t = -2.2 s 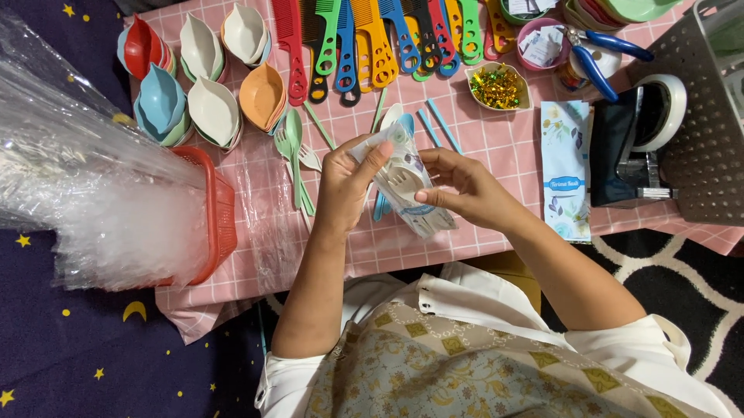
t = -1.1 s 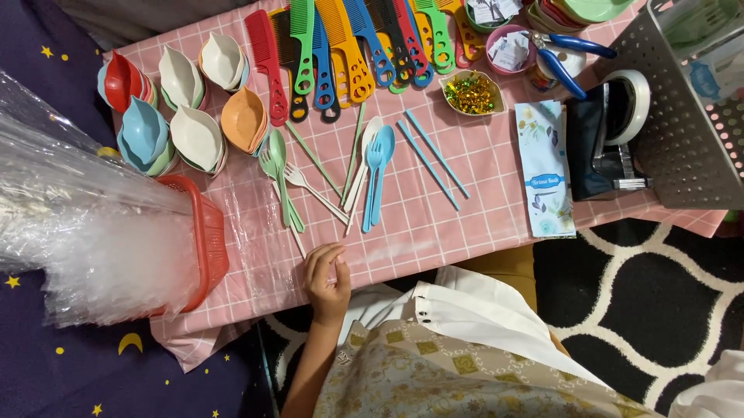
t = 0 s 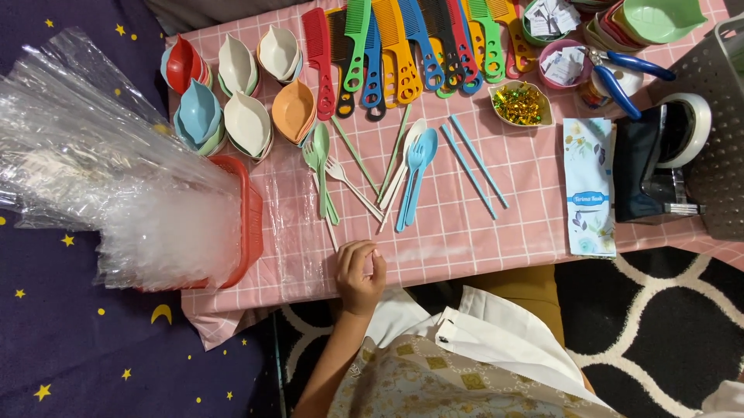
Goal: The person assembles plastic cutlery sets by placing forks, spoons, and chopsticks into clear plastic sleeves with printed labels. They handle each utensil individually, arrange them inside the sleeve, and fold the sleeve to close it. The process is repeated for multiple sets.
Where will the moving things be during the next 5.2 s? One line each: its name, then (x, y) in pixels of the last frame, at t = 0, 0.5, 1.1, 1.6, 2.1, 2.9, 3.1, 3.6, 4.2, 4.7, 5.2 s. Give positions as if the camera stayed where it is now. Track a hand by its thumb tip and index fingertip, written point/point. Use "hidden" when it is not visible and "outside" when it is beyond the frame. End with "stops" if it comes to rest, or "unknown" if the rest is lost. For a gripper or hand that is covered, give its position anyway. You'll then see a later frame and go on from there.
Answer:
blue floral label card: (589, 187) (589, 187) (589, 187) (589, 187) (586, 183) (584, 182) (584, 181) (585, 180) (565, 152) (424, 202) (425, 199)
left hand: (374, 251)/(377, 250) (372, 253)/(376, 250) (372, 256)/(376, 255) (370, 257)/(375, 255) (371, 257)/(375, 254) (371, 256)/(376, 254) (371, 256)/(376, 255) (372, 256)/(377, 255) (383, 257)/(387, 254) (416, 218)/(418, 218) (425, 229)/(420, 227)

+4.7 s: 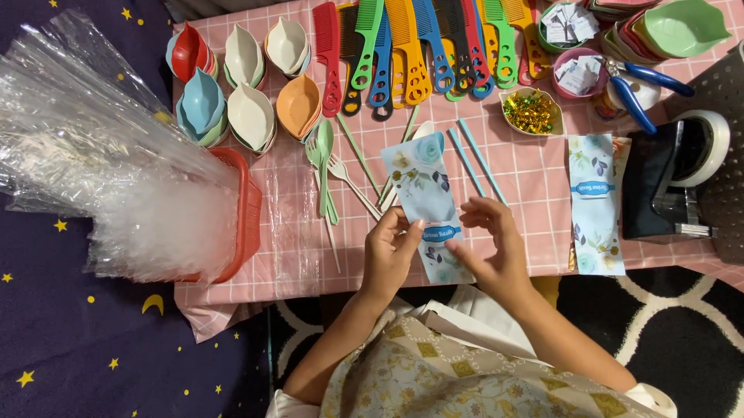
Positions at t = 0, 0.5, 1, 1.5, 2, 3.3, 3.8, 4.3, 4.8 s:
blue floral label card: (428, 207) (430, 204) (420, 199) (408, 214) (415, 248) (456, 215) (475, 212) (502, 167) (541, 75)
clear plastic sleeve: (293, 230) (293, 230) (293, 230) (293, 230) (293, 230) (294, 205) (327, 204) (391, 247) (391, 252)
left hand: (419, 223)/(421, 224) (427, 236)/(422, 233) (415, 233)/(412, 238) (409, 238)/(406, 228) (409, 242)/(404, 251) (301, 191)/(271, 169) (322, 202)/(330, 197) (381, 193)/(396, 193) (408, 206)/(409, 208)
right hand: (445, 241)/(472, 200) (451, 228)/(456, 238) (433, 239)/(433, 237) (429, 248)/(432, 256) (431, 240)/(430, 252) (470, 212)/(473, 219) (492, 202)/(492, 211) (526, 177)/(524, 186) (569, 79)/(581, 93)

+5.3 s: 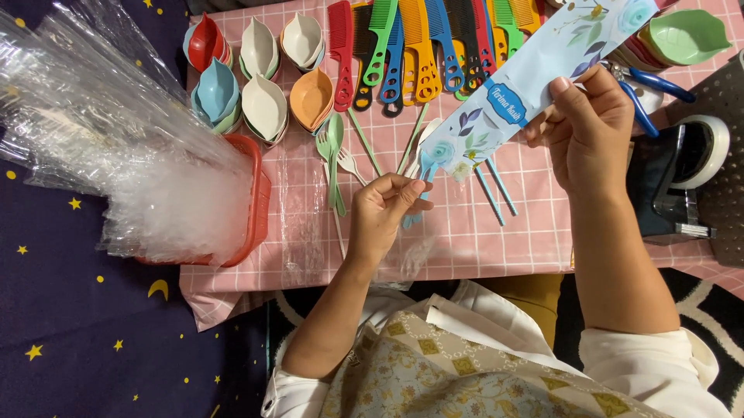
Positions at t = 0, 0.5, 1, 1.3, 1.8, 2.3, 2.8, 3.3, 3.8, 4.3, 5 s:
blue floral label card: (532, 84) (475, 106) (451, 137) (435, 155) (423, 163) (404, 180) (390, 164) (404, 161) (423, 169) (423, 177) (426, 171)
clear plastic sleeve: (407, 236) (411, 230) (419, 248) (410, 242) (416, 215) (404, 219) (392, 200) (402, 197) (416, 202) stops
blue plastic spoon: (434, 163) (434, 163) (434, 163) (434, 163) (434, 163) (434, 163) (432, 173) (487, 78) (465, 94) (456, 124) (458, 122)
left hand: (419, 186)/(422, 190) (413, 179)/(413, 188) (443, 210)/(462, 189) (434, 208)/(452, 195) (382, 154)/(426, 157) (380, 175)/(427, 178) (367, 161)/(411, 161) (381, 155)/(427, 160) (399, 164)/(450, 177) stops
right hand: (557, 84)/(555, 81) (484, 114)/(487, 107) (458, 135)/(452, 101) (462, 124)/(470, 67) (444, 98)/(438, 92) (437, 107)/(430, 103) (452, 133)/(449, 132) (537, 12)/(531, 13) (490, 28)/(490, 28) (464, 75)/(474, 64) (466, 74)/(481, 64)

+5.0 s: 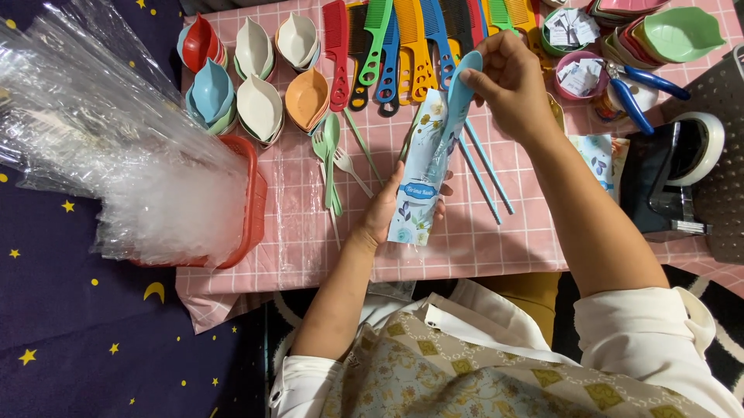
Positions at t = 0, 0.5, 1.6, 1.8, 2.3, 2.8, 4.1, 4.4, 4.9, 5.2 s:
blue floral label card: (423, 168) (420, 169) (388, 173) (384, 172) (388, 178) (390, 181) (388, 181) (389, 182) (384, 194) (384, 198)
clear plastic sleeve: (415, 202) (413, 202) (383, 206) (380, 205) (382, 209) (384, 212) (382, 211) (383, 212) (380, 217) (379, 218)
blue plastic spoon: (453, 116) (434, 146) (394, 179) (390, 177) (396, 182) (399, 186) (394, 188) (395, 189) (391, 194) (390, 197)
blue plastic fork: hidden hidden (423, 190) (425, 187) (478, 85) (411, 107) (388, 153) (391, 154) (386, 169) (386, 174)
left hand: (400, 163)/(449, 171) (398, 161)/(446, 174) (364, 164)/(408, 179) (360, 166)/(405, 175) (364, 170)/(413, 174) (368, 173)/(412, 183) (367, 170)/(412, 179) (369, 169)/(415, 178) (367, 166)/(408, 184) (368, 166)/(408, 187)
right hand: (462, 71)/(476, 61) (446, 92)/(447, 98) (448, 165)/(434, 159) (450, 165)/(440, 161) (517, 51)/(514, 45) (434, 60)/(426, 58) (398, 114)/(393, 122) (400, 119)/(397, 123) (401, 128)/(389, 125) (403, 136)/(392, 133)

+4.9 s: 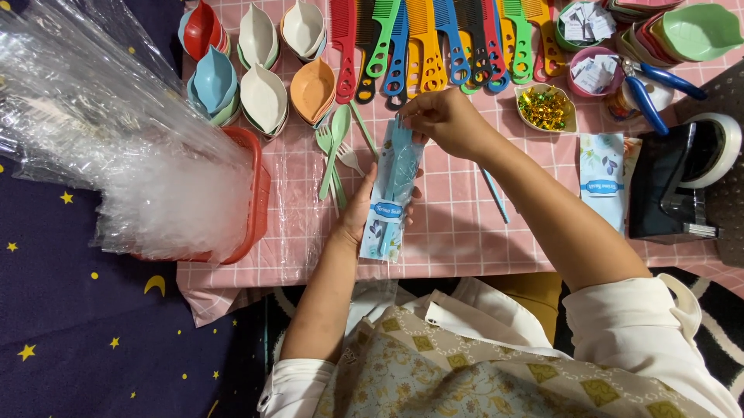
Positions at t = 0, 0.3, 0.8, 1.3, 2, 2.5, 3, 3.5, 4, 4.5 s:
blue floral label card: (391, 190) (390, 195) (404, 167) (405, 164) (404, 163) (399, 163) (397, 172) stops
clear plastic sleeve: (386, 214) (386, 215) (394, 201) (394, 199) (393, 199) stops
blue plastic spoon: (398, 190) (396, 194) (407, 171) (409, 168) (406, 169) (403, 169) stops
blue plastic fork: (395, 166) (395, 170) (410, 145) (411, 143) (405, 150) (399, 160) (396, 171) (394, 177) stops
pair of blue chopsticks: (489, 176) (489, 176) (489, 176) (489, 176) (489, 176) (489, 176) (489, 176) (489, 176) (491, 167) (497, 138)
right hand: (410, 123)/(399, 119) (412, 131)/(401, 128) (429, 99)/(422, 100) (426, 91)/(423, 104) (415, 106)/(410, 113) (416, 118)/(408, 114) (412, 125)/(402, 122) (433, 100)/(424, 92) (477, 140)/(484, 117) (472, 118)/(485, 105)

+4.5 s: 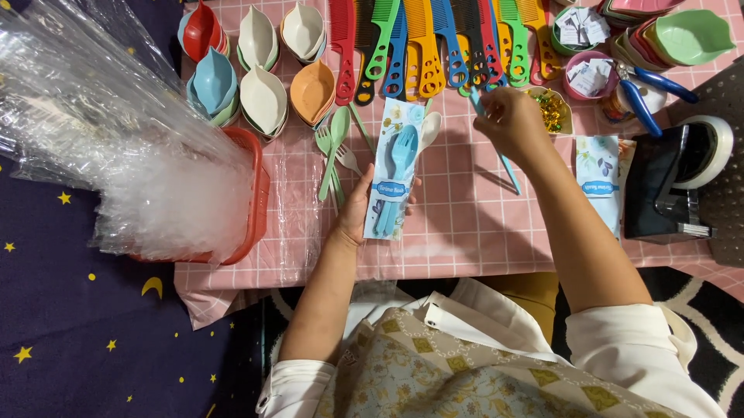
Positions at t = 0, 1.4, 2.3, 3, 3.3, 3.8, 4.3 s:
pair of blue chopsticks: (495, 139) (515, 93) (511, 87) (406, 114) (400, 134) (388, 164) (391, 165)
left hand: (373, 161)/(409, 169) (372, 165)/(413, 169) (374, 167)/(414, 180) (381, 174)/(421, 183) (375, 170)/(416, 186) (373, 169)/(414, 187) (375, 169)/(417, 178)
right hand: (470, 120)/(482, 107) (518, 75)/(539, 35) (528, 58)/(533, 33) (410, 67)/(403, 45) (408, 82)/(402, 72) (397, 123)/(390, 113) (405, 106)/(392, 99)

